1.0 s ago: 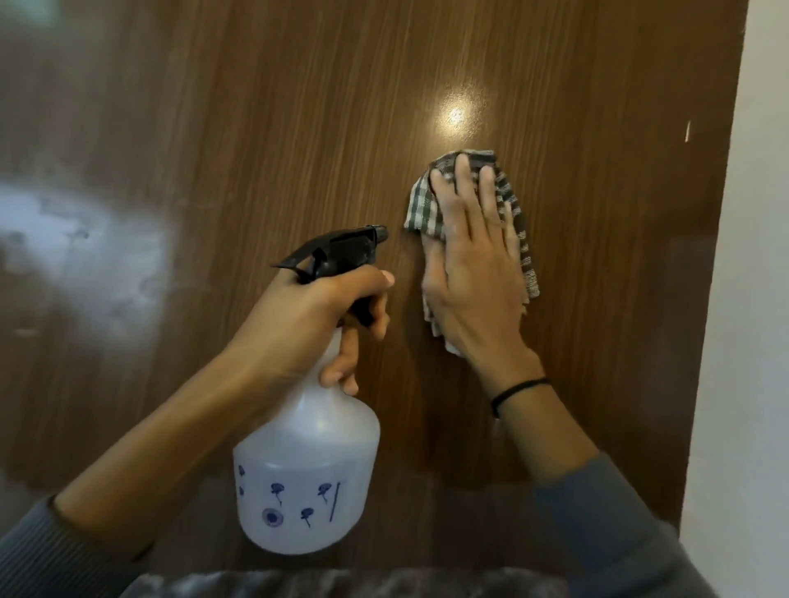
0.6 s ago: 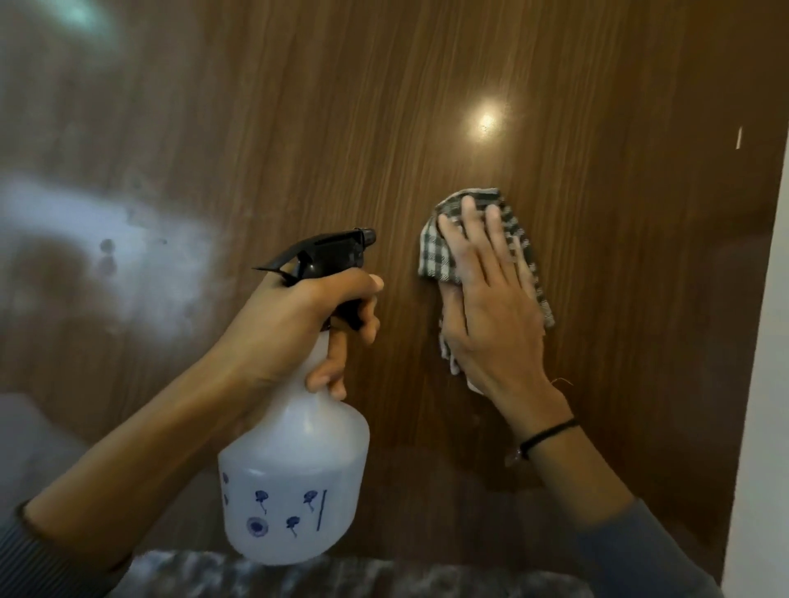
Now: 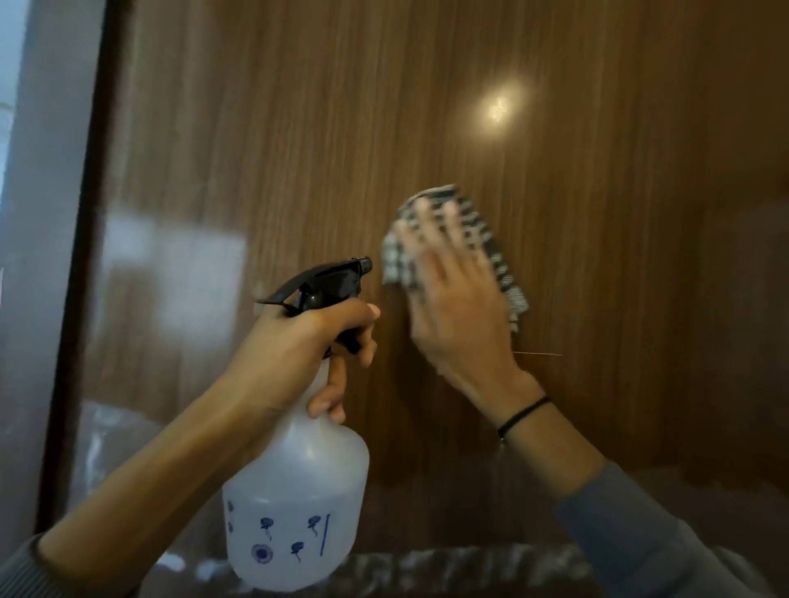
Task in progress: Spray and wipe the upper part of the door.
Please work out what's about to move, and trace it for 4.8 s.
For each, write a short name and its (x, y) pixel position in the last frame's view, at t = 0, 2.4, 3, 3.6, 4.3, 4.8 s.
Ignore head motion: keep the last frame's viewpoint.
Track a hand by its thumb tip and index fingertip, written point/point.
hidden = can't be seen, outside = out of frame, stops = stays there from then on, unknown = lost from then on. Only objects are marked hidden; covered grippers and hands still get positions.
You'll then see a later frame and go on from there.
white spray bottle with black trigger: (303, 456) outside outside outside outside outside
green and white checkered cloth: (452, 259) (260, 410) (173, 493) (178, 556) (160, 477) (145, 483)
left hand: (375, 306)/(366, 344) outside outside outside outside outside
right hand: (410, 278)/(407, 221) (266, 393)/(284, 343) (168, 534)/(99, 508) outside/(101, 572) (131, 517)/(77, 485) (103, 525)/(89, 510)

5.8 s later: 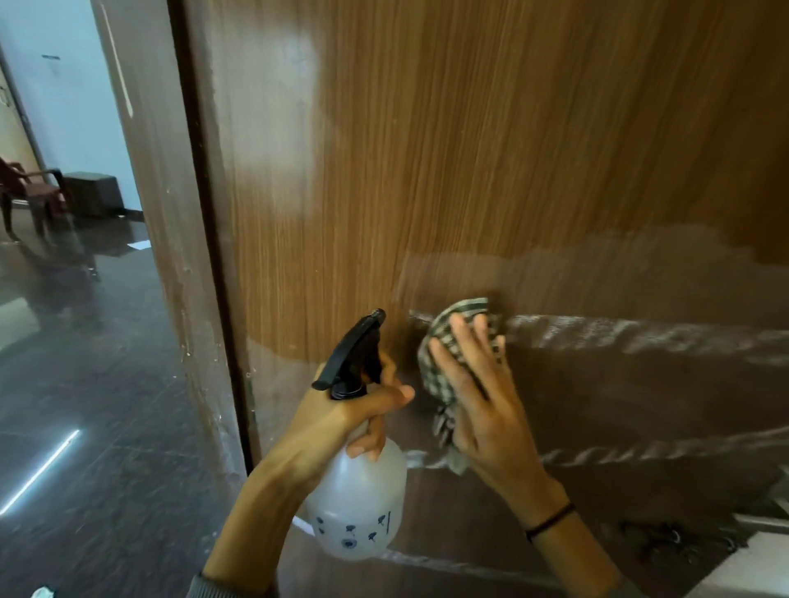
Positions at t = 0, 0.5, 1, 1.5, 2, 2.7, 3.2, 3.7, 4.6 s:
white spray bottle with black trigger: (355, 466) (343, 465) (357, 427) (417, 418) (436, 460) (562, 462) (578, 392) (571, 355) (557, 356)
green and white checkered cloth: (459, 364) (444, 289) (593, 302) (456, 349) (459, 364) (666, 390) (636, 256) (715, 263) (656, 389)
left hand: (411, 395)/(388, 396) (394, 389)/(364, 397) (413, 357)/(378, 365) (463, 354)/(442, 361) (469, 386)/(451, 400) (616, 377)/(584, 404) (630, 295)/(624, 332) (616, 262)/(611, 298) (607, 270)/(597, 302)
right hand: (458, 377)/(444, 329) (420, 301)/(430, 246) (564, 301)/(601, 255) (417, 365)/(416, 339) (424, 388)/(415, 349) (657, 411)/(690, 347) (570, 274)/(582, 223) (666, 259)/(701, 205) (636, 398)/(663, 341)

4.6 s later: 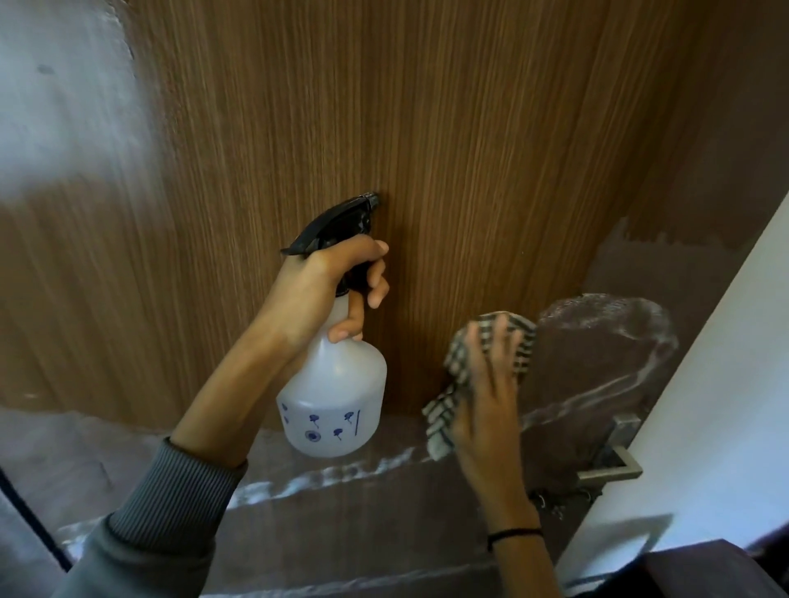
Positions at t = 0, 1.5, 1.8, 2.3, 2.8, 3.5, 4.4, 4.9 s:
white spray bottle with black trigger: (334, 360) (343, 364) (352, 382) (507, 402) (506, 320) (501, 320) (497, 316) (495, 317)
green and white checkered cloth: (481, 370) (451, 373) (537, 394) (654, 369) (610, 230) (700, 262) (682, 299) (600, 333)
left hand: (383, 251)/(371, 291) (387, 253)/(378, 290) (404, 273)/(392, 308) (582, 297)/(560, 330) (586, 205)/(575, 248) (574, 210)/(562, 255) (570, 212)/(548, 257) (570, 210)/(543, 255)
right hand: (469, 382)/(479, 320) (445, 393)/(437, 330) (537, 389)/(571, 337) (676, 346)/(728, 303) (573, 235)/(595, 175) (749, 245)/(775, 236) (704, 283)/(757, 275) (601, 314)/(672, 308)

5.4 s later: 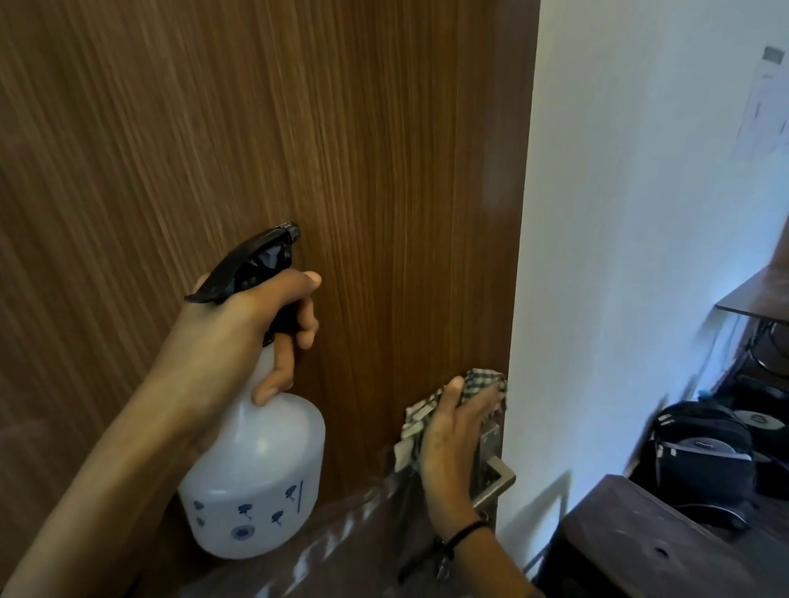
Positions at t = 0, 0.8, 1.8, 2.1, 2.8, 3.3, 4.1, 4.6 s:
white spray bottle with black trigger: (259, 429) (258, 431) (266, 429) (267, 431) (236, 440) (184, 393) (199, 396) (190, 401)
green and white checkered cloth: (450, 404) (475, 411) (431, 327) (449, 302) (408, 218) (316, 135) (453, 142) (489, 178)
left hand: (321, 271)/(306, 328) (320, 274)/(309, 330) (317, 277)/(311, 331) (328, 275)/(315, 333) (289, 258)/(288, 319) (231, 203)/(241, 269) (236, 215)/(247, 278) (237, 214)/(246, 275)
right hand: (463, 377)/(505, 375) (509, 372)/(516, 377) (399, 344)/(418, 285) (424, 281)/(459, 236) (369, 203)/(390, 136) (285, 172)/(242, 77) (440, 121)/(469, 62) (489, 151)/(527, 112)

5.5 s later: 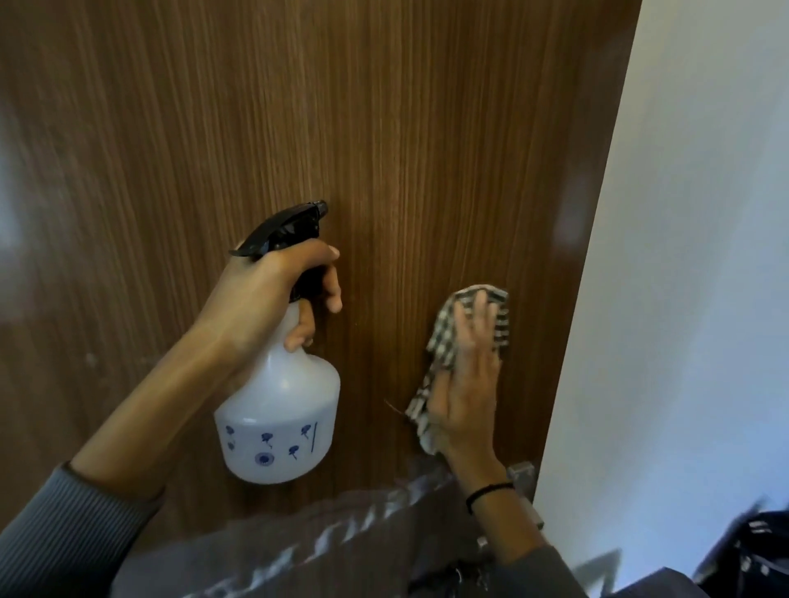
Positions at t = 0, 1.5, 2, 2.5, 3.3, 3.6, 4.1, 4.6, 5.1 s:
white spray bottle with black trigger: (282, 376) hidden outside outside outside outside outside outside outside
green and white checkered cloth: (459, 355) hidden hidden outside outside outside outside outside outside

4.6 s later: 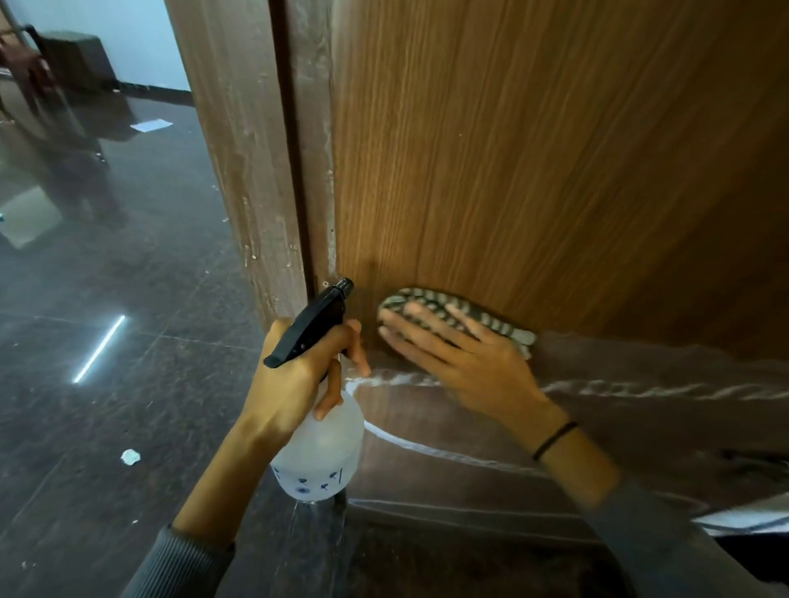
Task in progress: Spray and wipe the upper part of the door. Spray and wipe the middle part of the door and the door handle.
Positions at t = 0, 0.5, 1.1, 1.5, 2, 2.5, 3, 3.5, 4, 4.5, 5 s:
white spray bottle with black trigger: (318, 425) (352, 427) (404, 451) (435, 466) (484, 475) (514, 458) (588, 447) (655, 453) (741, 503) (783, 461) (781, 436)
green and white checkered cloth: (452, 321) (430, 320) (547, 370) (636, 408) (634, 395) (756, 394) (690, 376) (728, 388) outside outside outside
left hand: (351, 324)/(355, 361) (398, 334)/(394, 375) unknown
right hand: (441, 343)/(392, 320) (411, 344)/(381, 324) unknown

